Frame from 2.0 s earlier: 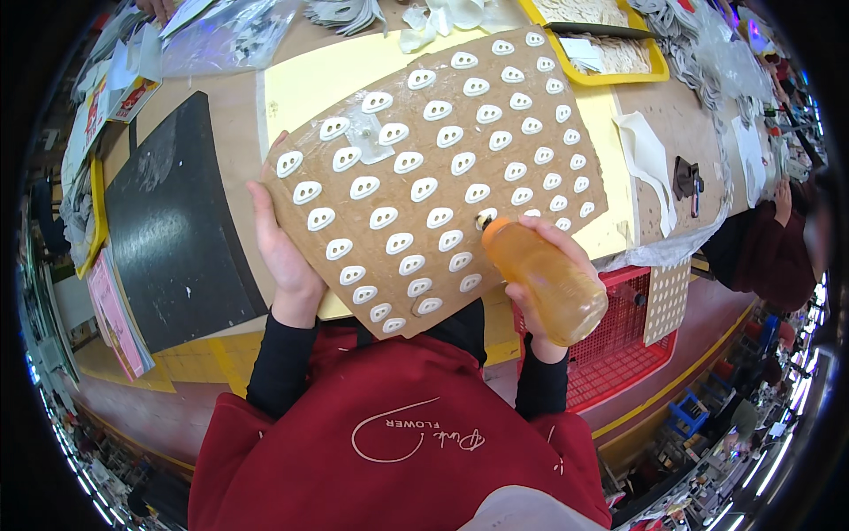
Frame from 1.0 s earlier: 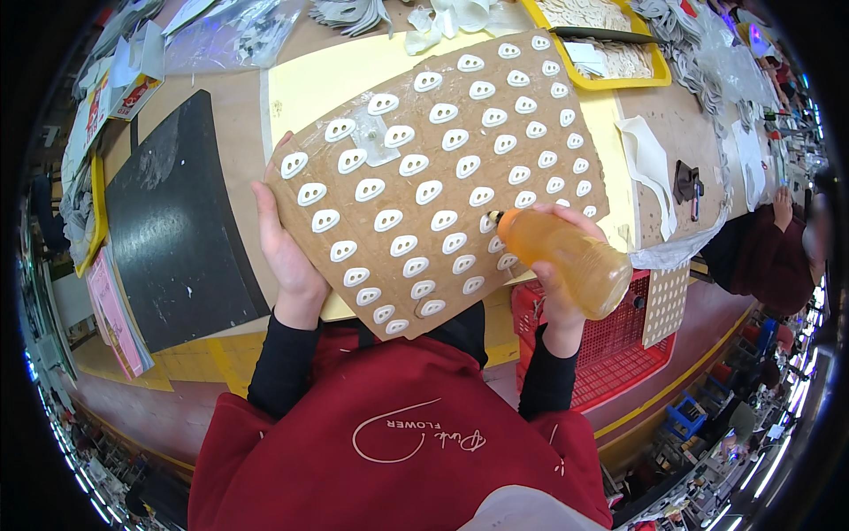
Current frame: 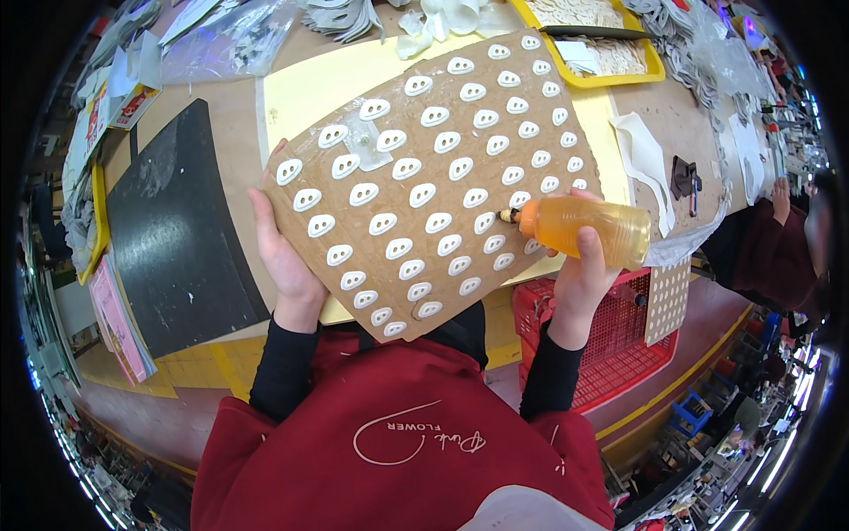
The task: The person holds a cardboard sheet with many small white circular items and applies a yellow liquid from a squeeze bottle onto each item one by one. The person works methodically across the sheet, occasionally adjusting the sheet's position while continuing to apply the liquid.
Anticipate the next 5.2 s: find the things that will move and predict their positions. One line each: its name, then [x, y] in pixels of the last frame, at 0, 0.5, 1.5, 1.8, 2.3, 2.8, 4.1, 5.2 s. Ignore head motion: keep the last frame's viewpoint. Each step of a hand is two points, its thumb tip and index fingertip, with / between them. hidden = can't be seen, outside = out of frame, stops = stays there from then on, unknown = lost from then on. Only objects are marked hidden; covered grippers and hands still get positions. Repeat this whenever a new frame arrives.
squeeze bottle with orange cap: [584, 230] [595, 209] [553, 257] [550, 261] [533, 262] [553, 218] [548, 155] [560, 248]
right hand: [582, 226]/[584, 192] [629, 207]/[577, 169] [513, 277]/[541, 205] [501, 278]/[539, 212] [481, 289]/[520, 207] [500, 223]/[529, 168] [526, 162]/[533, 130] [549, 267]/[559, 191]

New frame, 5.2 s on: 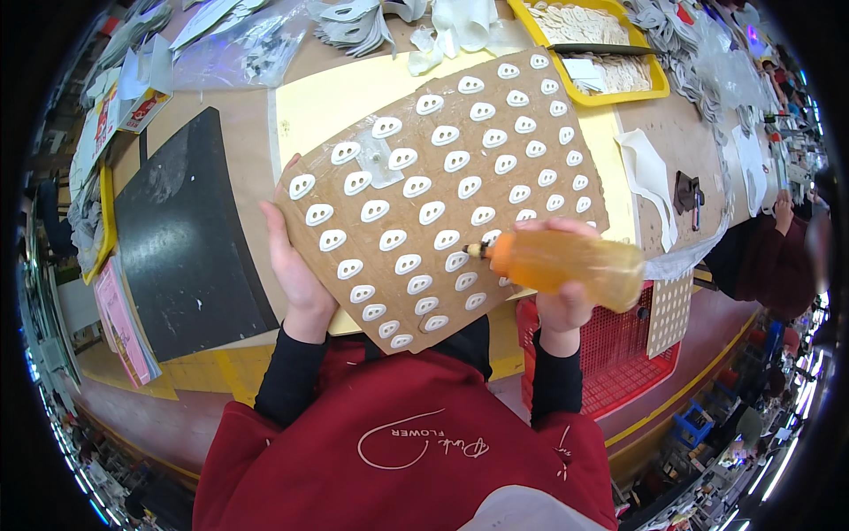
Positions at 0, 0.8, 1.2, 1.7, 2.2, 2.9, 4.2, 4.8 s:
squeeze bottle with orange cap: [565, 265] [555, 240] [547, 249] [543, 234] [553, 206] [568, 190] [549, 211] [539, 203]
right hand: [554, 284]/[565, 209] [519, 256]/[550, 186] [500, 263]/[535, 195] [485, 242]/[523, 178] [501, 206]/[535, 156] [527, 193]/[552, 151] [509, 228]/[535, 155] [484, 215]/[515, 146]

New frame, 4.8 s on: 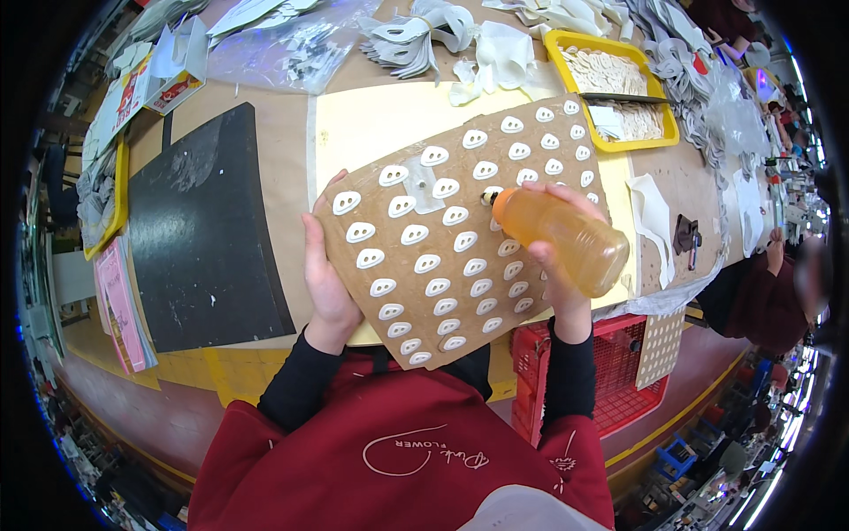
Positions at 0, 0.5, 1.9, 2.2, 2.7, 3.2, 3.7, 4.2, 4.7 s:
squeeze bottle with orange cap: [562, 239] [569, 213] [592, 226] [577, 225] [556, 224] [562, 191] [587, 179] [561, 212] [587, 189]
right hand: [514, 246]/[546, 186] [520, 218]/[549, 167] [580, 238]/[582, 178] [549, 230]/[576, 172] [510, 232]/[545, 169] [516, 191]/[545, 144] [557, 176]/[583, 139] [515, 216]/[546, 157] [559, 185]/[583, 137]

